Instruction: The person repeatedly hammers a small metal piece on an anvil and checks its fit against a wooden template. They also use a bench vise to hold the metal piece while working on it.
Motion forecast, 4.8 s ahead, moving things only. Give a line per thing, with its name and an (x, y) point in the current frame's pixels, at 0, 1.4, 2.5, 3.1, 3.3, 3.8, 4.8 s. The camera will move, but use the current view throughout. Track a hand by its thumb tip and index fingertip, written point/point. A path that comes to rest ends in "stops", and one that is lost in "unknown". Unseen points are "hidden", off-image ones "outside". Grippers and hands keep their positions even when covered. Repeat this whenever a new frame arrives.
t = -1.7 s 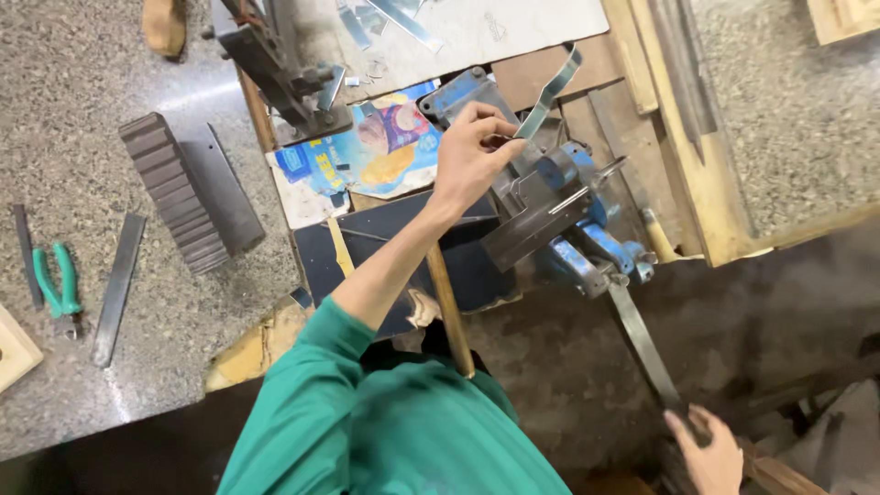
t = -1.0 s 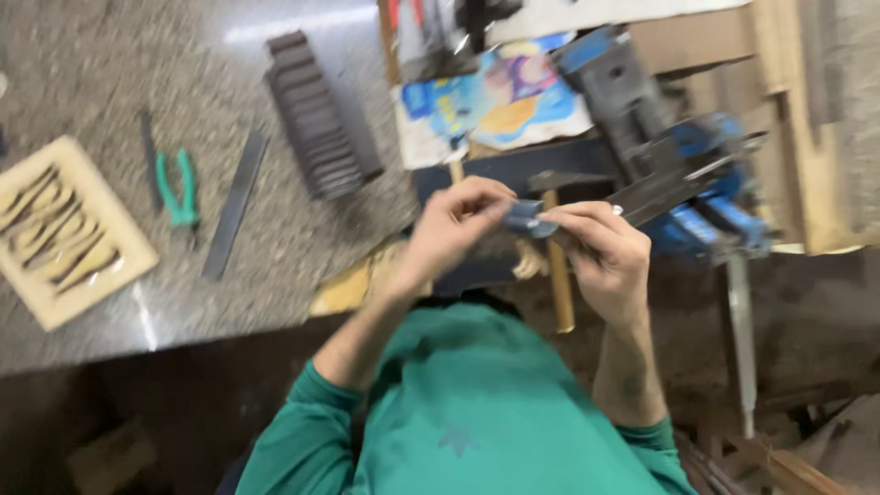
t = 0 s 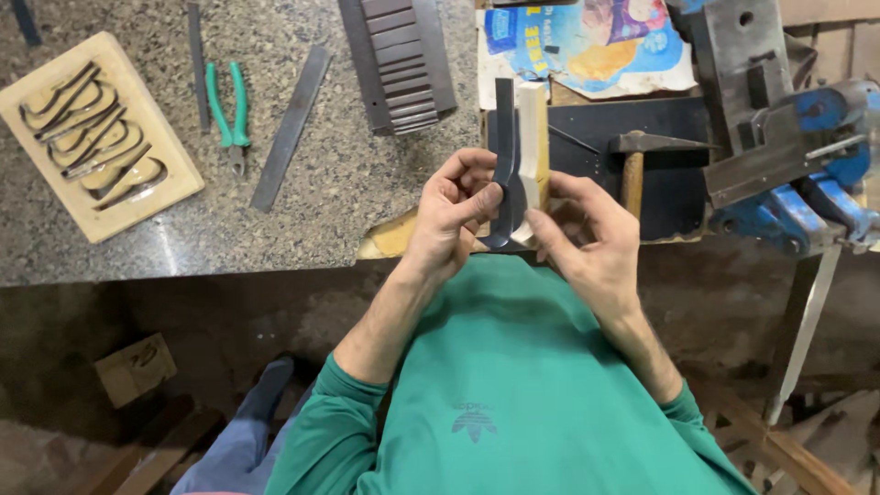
bent blue steel strip: (506, 165) (517, 158) (797, 80) (781, 70) (771, 79) stops
curved wooden template: (533, 165) (548, 176) stops
long steel lever of the bending vise: (804, 330) (804, 330) (757, 322) (716, 366) (716, 362) (721, 355) (725, 357)
left hand: (494, 190)/(493, 161) (520, 182)/(501, 145) (742, 99)/(778, 79) (731, 82)/(769, 67) (718, 85)/(759, 72) stops
right hand: (533, 220)/(542, 183) (552, 189)/(563, 170) (746, 354)/(779, 352) (748, 426)/(754, 431) (747, 419)/(753, 421) (748, 408)/(752, 411) (734, 399)/(747, 404)

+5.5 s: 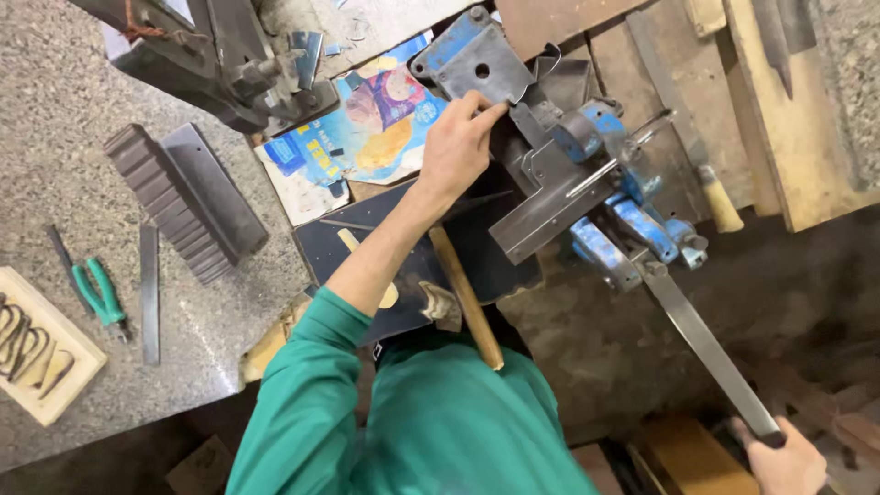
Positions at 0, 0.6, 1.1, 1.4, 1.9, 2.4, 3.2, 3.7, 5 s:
bent blue steel strip: (528, 85) (530, 88) (452, 180) (323, 417) (265, 319) (230, 321) (221, 346) (213, 358) (216, 362)
curved wooden template: (360, 257) (360, 257) (360, 257) (360, 257) (360, 257) (378, 266) (288, 325) (293, 318) (300, 336)
long steel lever of the bending vise: (711, 351) (704, 352) (663, 403) stops
left hand: (489, 124)/(502, 107) (499, 125)/(502, 117) (440, 287)/(419, 277) (273, 368)/(244, 387) (278, 327)/(287, 306) (219, 333)/(234, 310) (209, 355)/(221, 336) (224, 390)/(206, 348) (227, 414)/(224, 384)
right hand: (721, 406)/(743, 410) (716, 416)/(741, 419) (603, 345)/(610, 322) (354, 401)/(341, 381) (271, 342)/(265, 313) (326, 329)/(334, 308) (217, 418)/(209, 364) (226, 394)/(220, 360) (234, 419)/(232, 383)

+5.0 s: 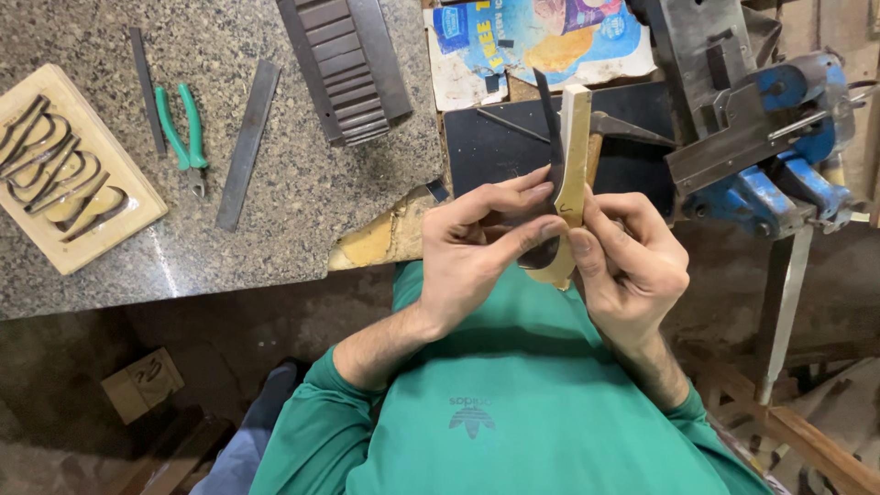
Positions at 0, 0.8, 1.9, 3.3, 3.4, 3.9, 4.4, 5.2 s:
bent blue steel strip: (555, 172) (548, 199) (399, 166) (358, 128) (358, 126) stops
curved wooden template: (572, 186) (574, 201) (500, 181) stops
wooden-handled hammer: (593, 165) (593, 165) (581, 184) (331, 140) (340, 131) (322, 143) (310, 167) (296, 172)
left hand: (545, 228)/(542, 200) (538, 230)/(534, 176) (394, 170)/(421, 158) (362, 144)/(370, 152) stops
right hand: (571, 228)/(584, 191) (577, 247)/(584, 210) (570, 189)/(602, 149) (409, 155)/(370, 110) (411, 144)/(377, 94) (416, 157)/(374, 117) (418, 174)/(376, 138) (415, 172)/(374, 137)

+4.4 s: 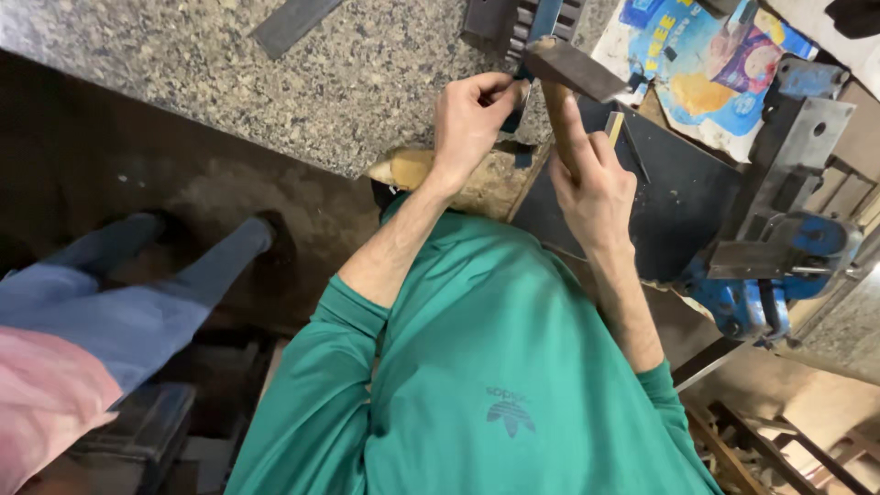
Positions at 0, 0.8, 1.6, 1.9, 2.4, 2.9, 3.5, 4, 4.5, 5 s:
bent blue steel strip: (531, 55) (528, 57) (618, 160) (640, 160) (705, 216) (723, 231) (734, 250) (714, 236) (624, 163) (683, 234)
curved wooden template: (612, 132) (612, 132) (612, 132) (647, 198) (670, 210) (703, 237) (717, 256) (705, 249) (592, 201) (592, 201)
wooden-handled hammer: (562, 121) (565, 123) (805, 316) (805, 316) (805, 316) (805, 316) (805, 316) (805, 316) (671, 271) (667, 331)
left hand: (521, 89)/(516, 100) (515, 90)/(513, 95) (604, 171)/(622, 147) (623, 185)/(639, 152) (682, 247)/(703, 190) (699, 260)/(701, 236) (711, 281)/(706, 258) (689, 272)/(680, 247) (608, 195)/(611, 177) (668, 255)/(673, 241)
right hand: (560, 167)/(574, 111) (549, 158)/(563, 104) (603, 204)/(642, 186) (652, 241)/(690, 207) (696, 256)/(740, 221) (736, 287)/(767, 247) (737, 308)/(771, 269) (718, 290)/(757, 254) (633, 242)/(668, 236) (637, 342)/(649, 332)

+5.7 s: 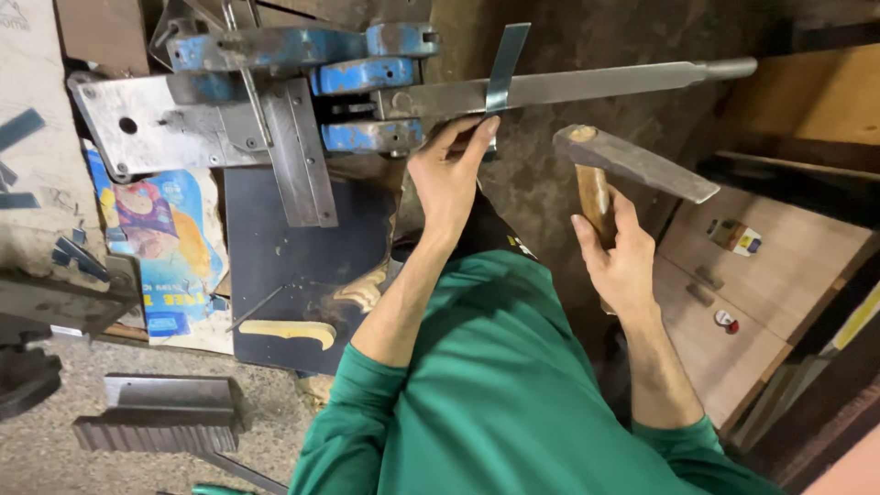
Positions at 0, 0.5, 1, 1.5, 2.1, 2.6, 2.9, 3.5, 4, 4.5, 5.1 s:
bent blue steel strip: (499, 89) (508, 83) (508, 81) (509, 74) (526, 98) (286, 283) (192, 415) (209, 445) (195, 475) outside outside
curved wooden template: (289, 330) (289, 330) (289, 330) (289, 330) (289, 330) (289, 330) (289, 330) (280, 328) (210, 470) (209, 478) (199, 481)
wooden-handled hammer: (595, 195) (573, 158) (576, 140) (546, 131) (536, 186) (283, 441) outside outside stops
left hand: (490, 129)/(482, 125) (500, 117)/(492, 112) (496, 115)/(486, 111) (502, 113)/(494, 109) (510, 131)/(500, 125) (309, 314)/(278, 285) (229, 420)/(202, 414) (232, 455)/(218, 445) (241, 482)/(211, 487) outside outside
right hand: (576, 220)/(603, 186) (557, 198)/(581, 163) (549, 186)/(572, 151) (543, 182)/(560, 149) (540, 201)/(567, 155) (433, 323)/(405, 274) (367, 340)/(344, 296) (276, 374)/(271, 354) outside outside outside

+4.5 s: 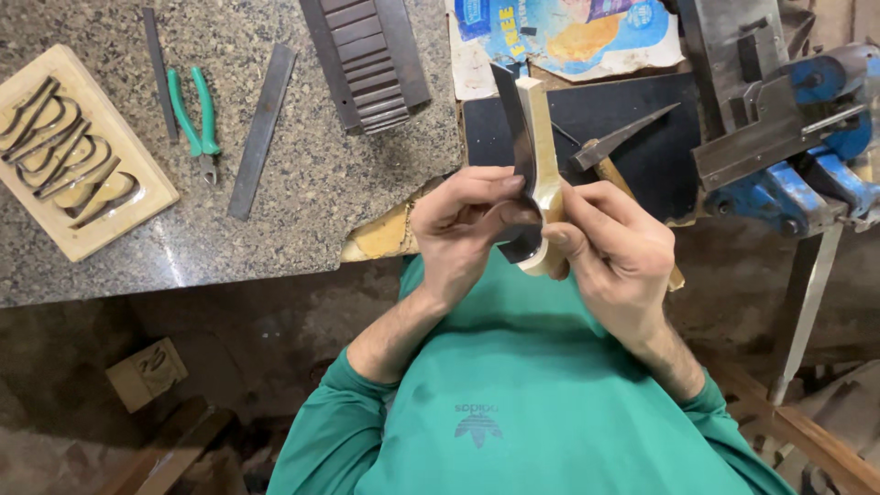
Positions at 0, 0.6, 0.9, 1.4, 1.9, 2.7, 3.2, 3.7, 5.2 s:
bent blue steel strip: (521, 158) (534, 166) (533, 160) (541, 154) (555, 164) (492, 150) (382, 135) (386, 111) (408, 86)
curved wooden template: (543, 173) (550, 166) (551, 169) (561, 168) (573, 179) (515, 161) (518, 119) stops
wooden-handled hammer: (615, 182) (615, 182) (615, 182) (615, 182) (615, 182) (615, 182) (604, 193) (550, 175) (373, 119)
left hand: (516, 208)/(512, 187) (529, 212)/(522, 190) (530, 219)/(524, 194) (529, 220)/(531, 183) (532, 236)/(541, 201) (497, 193)/(486, 159) (398, 154)/(396, 145) (395, 133)/(393, 128) (403, 121)/(396, 124)
right hand: (545, 223)/(554, 181) (559, 213)/(560, 170) (561, 214)/(563, 174) (568, 211)/(572, 174) (573, 227)/(577, 192) (528, 196)/(520, 169) (599, 186)/(631, 160) (569, 202)/(573, 189) (431, 155)/(420, 130)

